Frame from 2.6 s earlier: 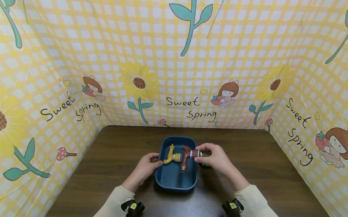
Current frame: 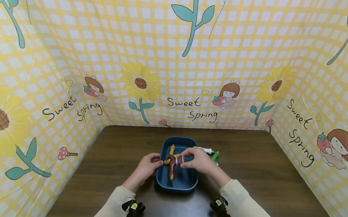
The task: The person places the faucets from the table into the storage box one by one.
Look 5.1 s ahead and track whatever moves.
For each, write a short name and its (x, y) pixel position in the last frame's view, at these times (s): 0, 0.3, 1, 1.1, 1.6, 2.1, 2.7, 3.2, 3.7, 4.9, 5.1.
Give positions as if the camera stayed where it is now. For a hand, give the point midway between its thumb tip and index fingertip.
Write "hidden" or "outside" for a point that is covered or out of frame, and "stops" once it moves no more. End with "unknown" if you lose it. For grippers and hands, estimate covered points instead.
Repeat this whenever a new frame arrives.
dark red-brown faucet: (175, 162) (174, 163) (172, 167) (172, 167) (171, 168) (170, 169) stops
right hand: (174, 159) (173, 160) (171, 164) (171, 164) (170, 166) (169, 167) (168, 169) (169, 169) (169, 169) (171, 166) (172, 164)

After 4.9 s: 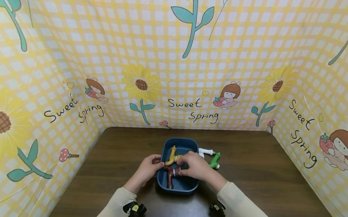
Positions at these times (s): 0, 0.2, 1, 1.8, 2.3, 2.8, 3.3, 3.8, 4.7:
right hand: (172, 167) (173, 166) (180, 162) (187, 161) (192, 159) (198, 154) (204, 152) (209, 155) (210, 160)

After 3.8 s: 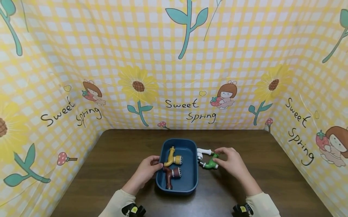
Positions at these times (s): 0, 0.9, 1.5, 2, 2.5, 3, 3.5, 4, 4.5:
right hand: (208, 155) (209, 160) (208, 162) (208, 163) (208, 163) (208, 163) (209, 162) (210, 161) (210, 158)

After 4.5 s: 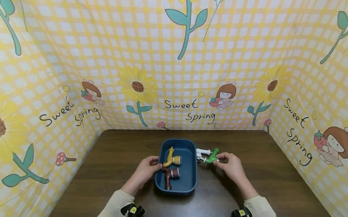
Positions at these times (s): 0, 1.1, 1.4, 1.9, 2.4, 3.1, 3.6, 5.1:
green faucet: (213, 157) (207, 150) (205, 149) (199, 147) (194, 146) (185, 146) (180, 147) (174, 152)
right hand: (209, 159) (203, 152) (201, 151) (196, 148) (190, 147) (182, 145) (178, 146) (172, 150)

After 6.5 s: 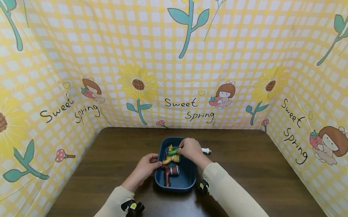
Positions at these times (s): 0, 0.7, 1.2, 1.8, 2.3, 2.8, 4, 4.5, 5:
right hand: (172, 150) (173, 149) (172, 149) (173, 147) (176, 147) (178, 147) (184, 144) (186, 144) (189, 143)

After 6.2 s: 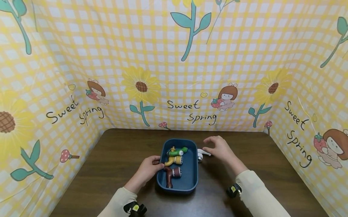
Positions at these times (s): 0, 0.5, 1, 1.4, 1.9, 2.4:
right hand: (197, 144) (199, 145) (201, 146) (202, 147) (203, 148) (203, 150)

